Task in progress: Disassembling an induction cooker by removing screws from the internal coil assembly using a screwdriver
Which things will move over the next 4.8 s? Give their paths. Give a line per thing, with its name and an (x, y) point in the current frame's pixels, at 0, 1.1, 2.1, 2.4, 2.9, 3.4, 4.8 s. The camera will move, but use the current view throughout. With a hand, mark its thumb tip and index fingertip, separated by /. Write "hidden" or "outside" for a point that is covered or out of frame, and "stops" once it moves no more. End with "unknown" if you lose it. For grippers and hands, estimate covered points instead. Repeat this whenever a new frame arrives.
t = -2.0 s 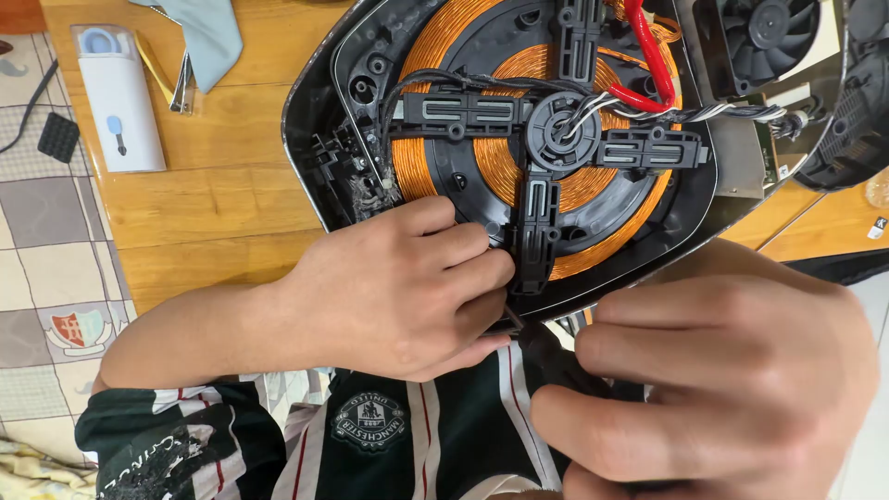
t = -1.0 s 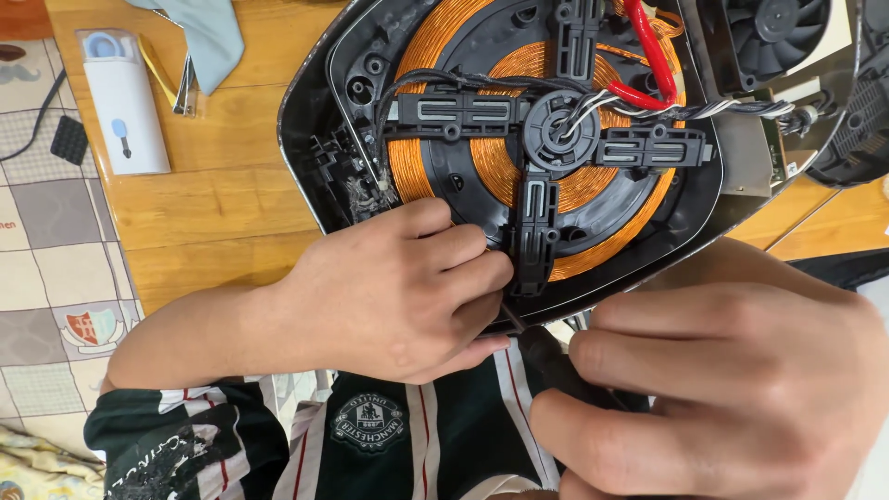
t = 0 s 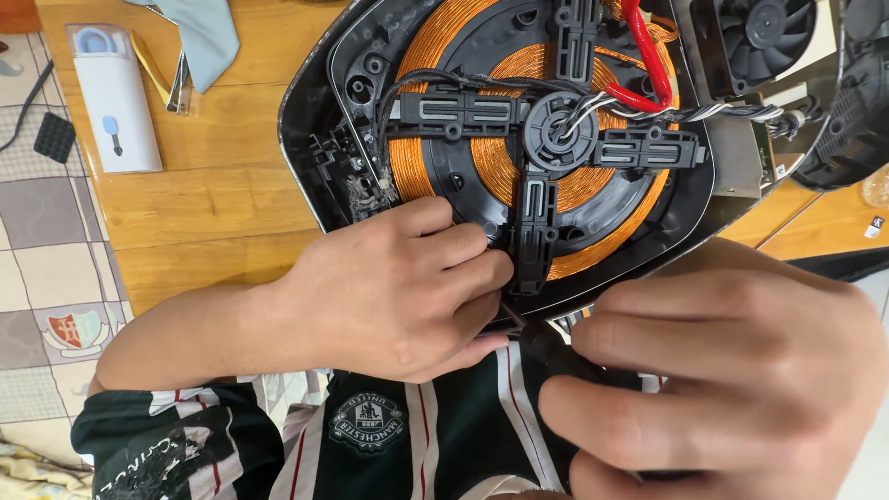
black-handled screwdriver: (561, 358) (565, 350) (568, 352) (563, 347) (560, 342) (558, 337) (556, 331)
right hand: (564, 445)/(555, 399) (595, 473)/(618, 440) (594, 438)/(567, 392) (584, 412)/(551, 382) (579, 410)/(547, 379) (585, 398)/(552, 372) (597, 388)/(565, 367)

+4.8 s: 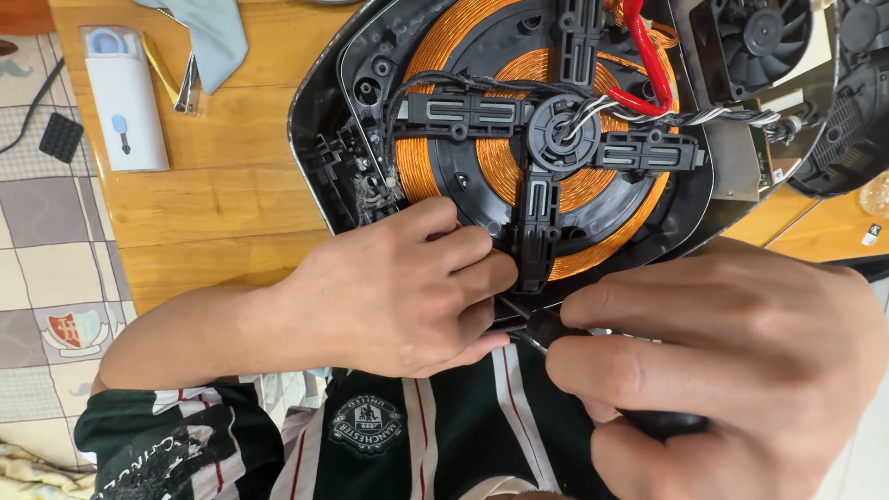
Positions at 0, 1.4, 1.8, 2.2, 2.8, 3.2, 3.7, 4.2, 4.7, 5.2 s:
black-handled screwdriver: (558, 333) (562, 336) (557, 331) (561, 335) (565, 338) (573, 336) (577, 334) (581, 343) (569, 350) (568, 361)
left hand: (523, 343)/(450, 307) (522, 343)/(452, 304) (523, 344)/(454, 304) (524, 340)/(451, 308) (521, 341)/(443, 310) (520, 342)/(450, 301) (525, 340)/(459, 300) (505, 295)/(461, 329) (493, 300)/(501, 317) (490, 300)/(510, 307)
right hand: (598, 389)/(567, 368) (569, 389)/(592, 394) (564, 383)/(621, 403) (599, 430)/(638, 427) (579, 411)/(566, 388) (614, 431)/(639, 424) (624, 425)/(651, 423) (600, 416)/(577, 384) (635, 492)/(624, 448) (578, 440)/(563, 404)

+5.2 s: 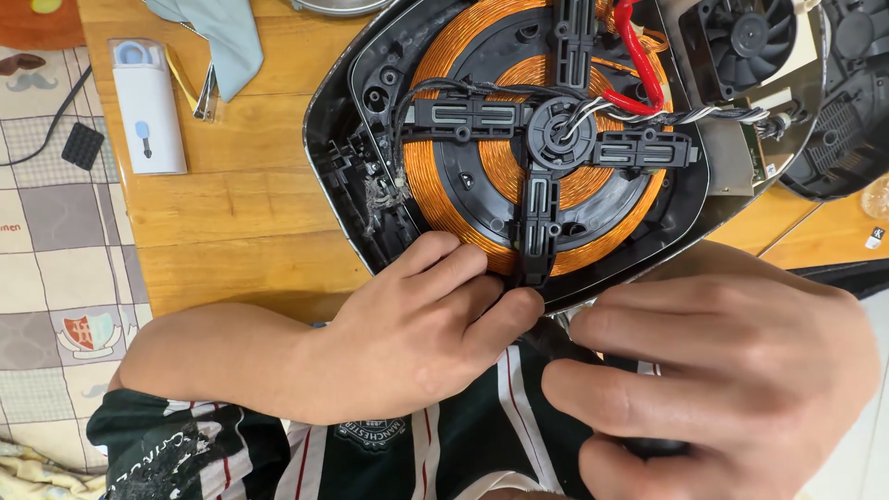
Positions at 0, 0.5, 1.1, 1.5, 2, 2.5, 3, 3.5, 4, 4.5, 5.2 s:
black-handled screwdriver: (567, 350) (611, 422) (528, 395) (514, 435) (544, 429) (577, 400) (561, 360) (554, 361) (554, 364) (562, 381) (568, 393)
left hand: (492, 295)/(511, 302) (518, 304)/(489, 319) (511, 316)/(490, 297) (491, 318)/(463, 323) (505, 326)/(462, 317) (511, 316)/(482, 295) (516, 310)/(505, 284) (522, 311)/(502, 283) stops
right hand: (578, 425)/(563, 391) (556, 412)/(533, 381) (458, 463)/(477, 428) (531, 487)/(514, 490) outside/(585, 498) (631, 480)/(634, 466) (594, 451)/(639, 445) (563, 425)/(612, 450) (569, 414)/(601, 447) (630, 441)/(613, 445) (602, 445)/(604, 454)

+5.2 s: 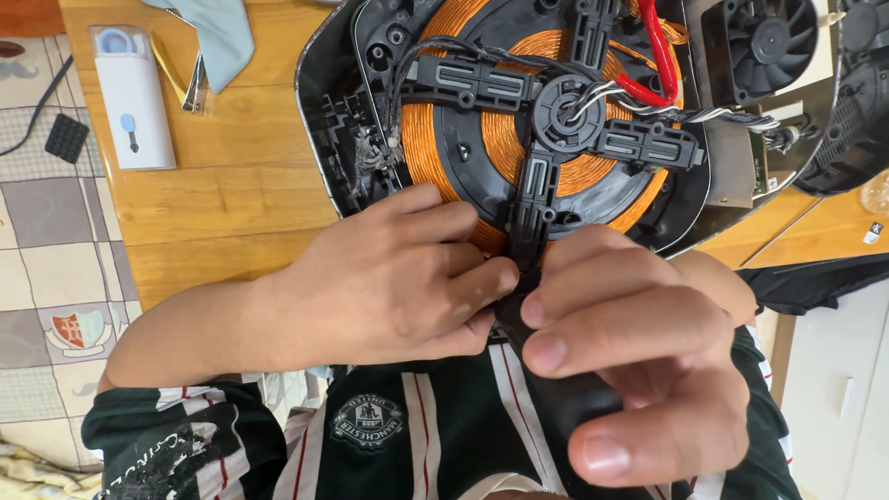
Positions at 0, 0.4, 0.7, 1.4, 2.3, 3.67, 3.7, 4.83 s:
black-handled screwdriver: (558, 386) (569, 402) (577, 407) (596, 420) (638, 361) (552, 319) (552, 318) (619, 360)
left hand: (512, 311)/(490, 277) (522, 323)/(453, 301) (517, 310)/(471, 295) (516, 319)/(468, 291) (496, 303)/(471, 290) (504, 259)/(468, 299) (511, 261)/(470, 298) (481, 252)/(485, 290)
right hand: (587, 445)/(591, 452) (624, 459)/(616, 449) (612, 484)/(627, 479) (630, 485)/(623, 497) (668, 390)/(670, 440) (629, 393)/(641, 420) (630, 393)/(639, 420) (713, 488)/(707, 483)

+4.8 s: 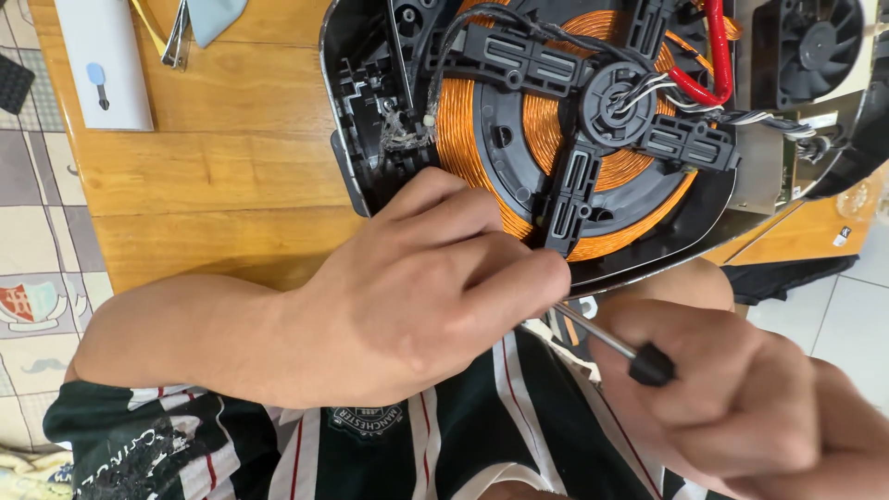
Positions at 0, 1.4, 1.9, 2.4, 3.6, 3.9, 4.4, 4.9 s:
black-handled screwdriver: (650, 365) hidden hidden hidden (809, 220) (831, 239) (800, 234) (781, 265)
opened induction cooker with copper coil: (615, 106) (629, 111) (607, 116) (603, 120) (572, 134) (568, 134) (571, 131) (572, 118)
left hand: (512, 247)/(516, 288) (583, 292)/(531, 312) (548, 337)/(472, 297) (541, 293)/(468, 322) (586, 326)/(487, 323) (585, 325)/(487, 322) (587, 307)/(488, 325) (577, 287)/(483, 301)

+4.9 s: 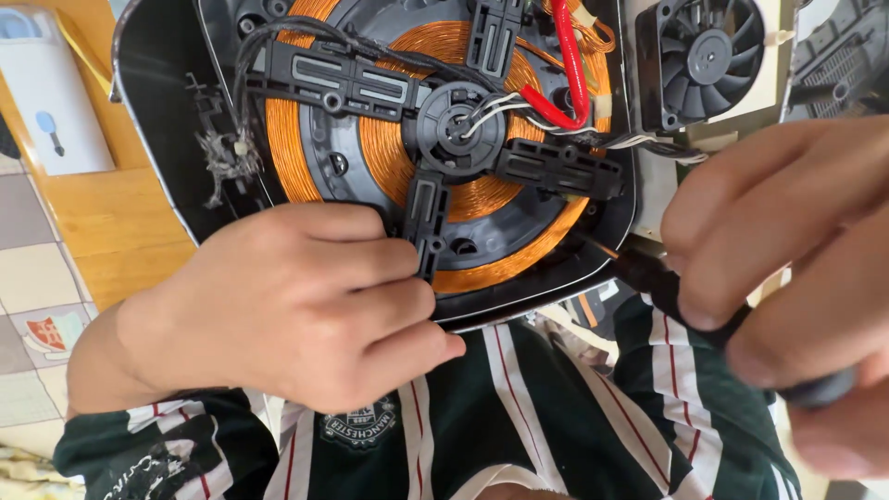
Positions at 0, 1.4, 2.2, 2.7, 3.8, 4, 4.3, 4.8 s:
black-handled screwdriver: (688, 303) (711, 293) (708, 306) (706, 305) (710, 309) (703, 302) (713, 304) (717, 294)
left hand: (463, 320)/(362, 333) (491, 333)/(389, 336) (493, 327)/(383, 335) stops
right hand: (783, 445)/(752, 410) (846, 369)/(805, 334) (814, 409)/(815, 387) (833, 415)/(827, 415) (814, 420)/(823, 375) (844, 400)/(804, 385) (801, 393)/(803, 333) (815, 382)/(811, 321)

